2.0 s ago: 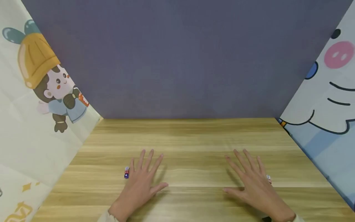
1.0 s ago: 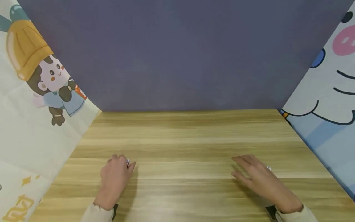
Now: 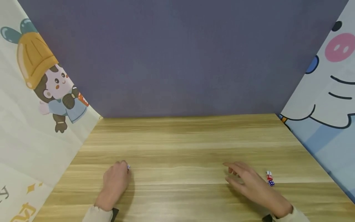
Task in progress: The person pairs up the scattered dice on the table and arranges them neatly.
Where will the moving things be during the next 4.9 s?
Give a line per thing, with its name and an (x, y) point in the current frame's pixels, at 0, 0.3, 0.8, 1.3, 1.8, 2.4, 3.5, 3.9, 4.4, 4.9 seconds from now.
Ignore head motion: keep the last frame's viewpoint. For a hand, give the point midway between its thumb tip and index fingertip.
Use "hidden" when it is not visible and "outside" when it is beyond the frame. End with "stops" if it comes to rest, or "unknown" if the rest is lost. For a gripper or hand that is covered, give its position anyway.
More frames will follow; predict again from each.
red die: hidden hidden hidden (151, 168) (177, 168) (192, 173) (195, 174) stops
left hand: (126, 175) (126, 174) (126, 173) (152, 172) (180, 173) (194, 177) stops
right hand: (226, 173) (213, 171) (177, 165) (167, 169) (178, 173) (196, 177) (197, 179) (207, 176) (253, 168) (275, 179)

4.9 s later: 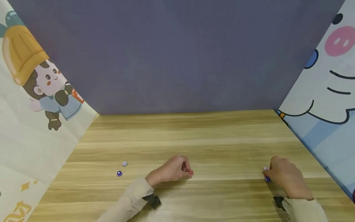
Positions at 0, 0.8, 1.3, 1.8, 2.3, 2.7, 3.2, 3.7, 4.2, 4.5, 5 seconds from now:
red die: (191, 172) (191, 172) (191, 172) (191, 173) (191, 177) (191, 182) (192, 185) stops
red die: hidden hidden hidden (265, 166) (229, 165) (202, 177) (195, 185) stops
left hand: (192, 177) (192, 177) (192, 177) (191, 178) (193, 182) (192, 188) stops
right hand: (272, 176) (273, 178) (273, 177) (265, 171) (230, 170) (204, 181) (197, 189) stops

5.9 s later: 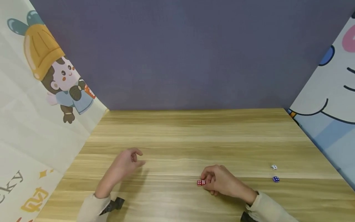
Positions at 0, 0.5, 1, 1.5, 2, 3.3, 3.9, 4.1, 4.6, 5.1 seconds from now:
blue die: hidden hidden hidden (130, 166) (130, 166) (163, 162) (192, 163) (194, 167) (197, 167) (199, 167)
left hand: (144, 161) (131, 164) (134, 164) (129, 171) (129, 171) (162, 165) (192, 166) (195, 170) (198, 170) (200, 171)

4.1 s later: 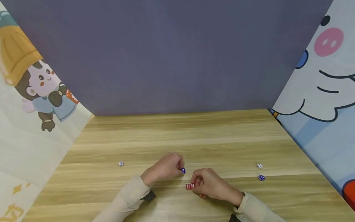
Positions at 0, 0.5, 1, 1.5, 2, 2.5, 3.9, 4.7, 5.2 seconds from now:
blue die: (261, 178) (261, 178) (261, 178) (261, 178) (261, 178) hidden (264, 178) (255, 175) (233, 168)
right hand: (193, 191) (193, 191) (193, 191) (193, 191) (206, 182) (248, 171) (264, 181) (256, 179) (234, 171)

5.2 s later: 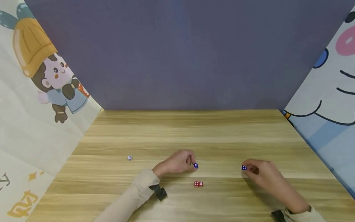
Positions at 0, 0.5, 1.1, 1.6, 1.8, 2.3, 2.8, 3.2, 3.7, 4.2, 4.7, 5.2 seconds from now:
blue die: (244, 168) (212, 163) (201, 165) stops
left hand: (197, 170) (197, 170) (197, 169) (197, 170) (197, 170) (197, 170) (198, 170) (196, 170) (174, 165) (136, 153) (131, 158) (130, 160)
right hand: (244, 171) (212, 166) (203, 169) stops

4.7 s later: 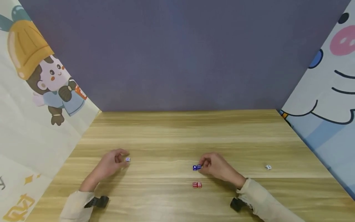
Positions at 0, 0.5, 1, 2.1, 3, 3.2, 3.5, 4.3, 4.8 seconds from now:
white die: (128, 159) (128, 160) (128, 160) (134, 158) (185, 151) (192, 152) (194, 157) stops
left hand: (129, 160) (128, 162) (127, 163) (134, 161) (185, 153) (192, 155) (195, 160) stops

